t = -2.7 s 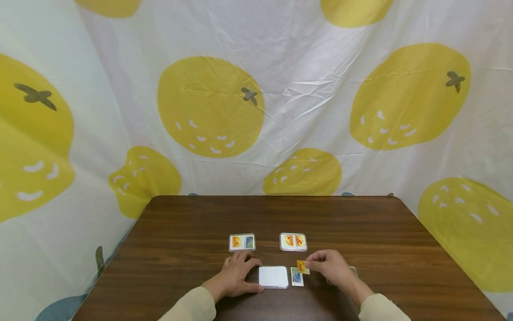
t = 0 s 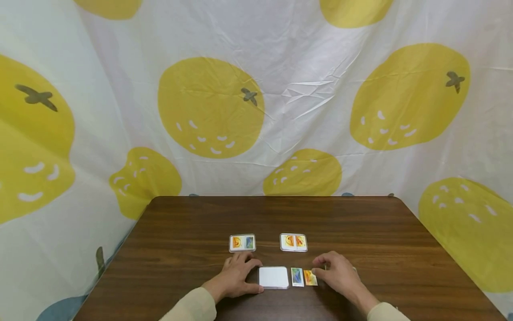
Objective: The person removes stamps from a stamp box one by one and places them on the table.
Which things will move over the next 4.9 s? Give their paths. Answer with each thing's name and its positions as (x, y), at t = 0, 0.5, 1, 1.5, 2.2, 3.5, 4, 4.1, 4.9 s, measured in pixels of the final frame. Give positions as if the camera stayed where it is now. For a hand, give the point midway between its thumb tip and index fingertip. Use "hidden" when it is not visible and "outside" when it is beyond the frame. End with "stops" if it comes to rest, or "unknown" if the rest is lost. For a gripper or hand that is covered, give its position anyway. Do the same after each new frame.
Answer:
clear plastic box lid: (354, 274) (354, 274) (354, 274) (336, 275) (337, 275) (325, 267) (303, 262) (300, 260) (281, 260)
left hand: (266, 271) (266, 270) (266, 270) (266, 271) (266, 270) (266, 270) (266, 270) (266, 269) (264, 259)
right hand: (312, 261) (321, 264) (337, 264) (344, 267) (343, 269) (332, 264) (315, 259) (313, 258) (293, 258)

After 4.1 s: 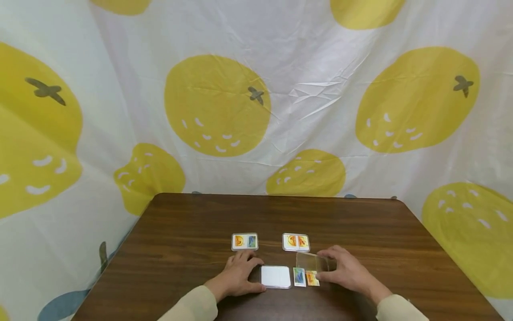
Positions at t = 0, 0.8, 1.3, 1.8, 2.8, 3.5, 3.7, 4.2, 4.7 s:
clear plastic box lid: (313, 263) (291, 262) (281, 264) (275, 266) (276, 275) stops
left hand: (268, 269) (267, 259) (270, 256) (270, 261) (270, 269) stops
right hand: (315, 259) (296, 258) (287, 259) (282, 260) (283, 269) stops

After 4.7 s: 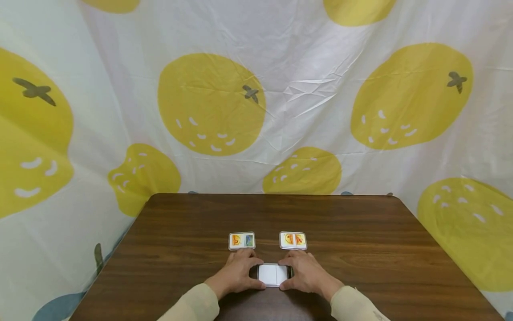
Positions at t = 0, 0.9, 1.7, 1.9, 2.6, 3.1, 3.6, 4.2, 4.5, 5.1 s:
left hand: (267, 269) (267, 269) (268, 269) (268, 269) (267, 260) (268, 250) (275, 243) (282, 233) (285, 234) (286, 236)
right hand: (280, 269) (280, 269) (280, 269) (281, 269) (286, 262) (299, 255) (303, 245) (304, 236) (301, 235) (300, 237)

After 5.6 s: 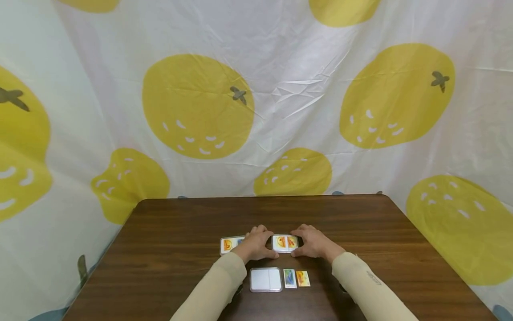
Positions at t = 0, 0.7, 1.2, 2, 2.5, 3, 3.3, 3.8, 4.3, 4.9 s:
clear plastic box lid: (285, 243) (286, 243) (286, 243) (286, 242) (285, 243) (285, 242) (286, 242) (289, 241) (293, 239) (302, 240)
right hand: (292, 238) (292, 238) (292, 239) (291, 240) (291, 239) (292, 238) (293, 238) (295, 237) (299, 235) (308, 235)

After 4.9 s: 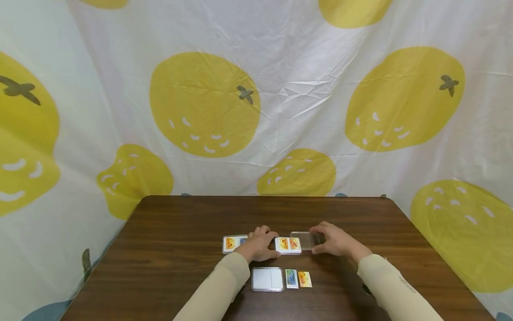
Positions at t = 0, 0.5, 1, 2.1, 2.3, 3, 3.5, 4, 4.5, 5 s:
clear plastic box lid: (305, 241) (319, 240) (336, 241) (340, 247) stops
right hand: (310, 237) (323, 236) (340, 239) (345, 243) (344, 243) (328, 231) (312, 227) (304, 229) (301, 233) (299, 235)

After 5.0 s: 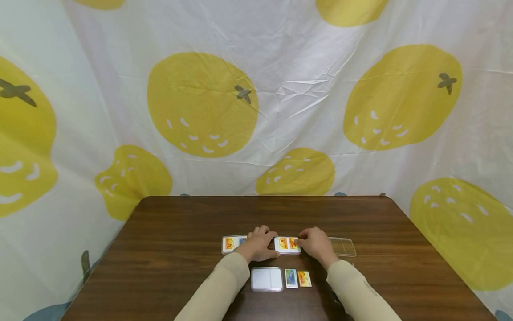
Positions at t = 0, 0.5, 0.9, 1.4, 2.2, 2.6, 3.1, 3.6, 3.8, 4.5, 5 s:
red-orange stamp: (294, 243) (294, 243) (294, 243) (294, 242) (299, 241) (305, 238) (307, 242) (307, 244) stops
right hand: (298, 234) (298, 235) (298, 234) (298, 234) (303, 233) (308, 231) stops

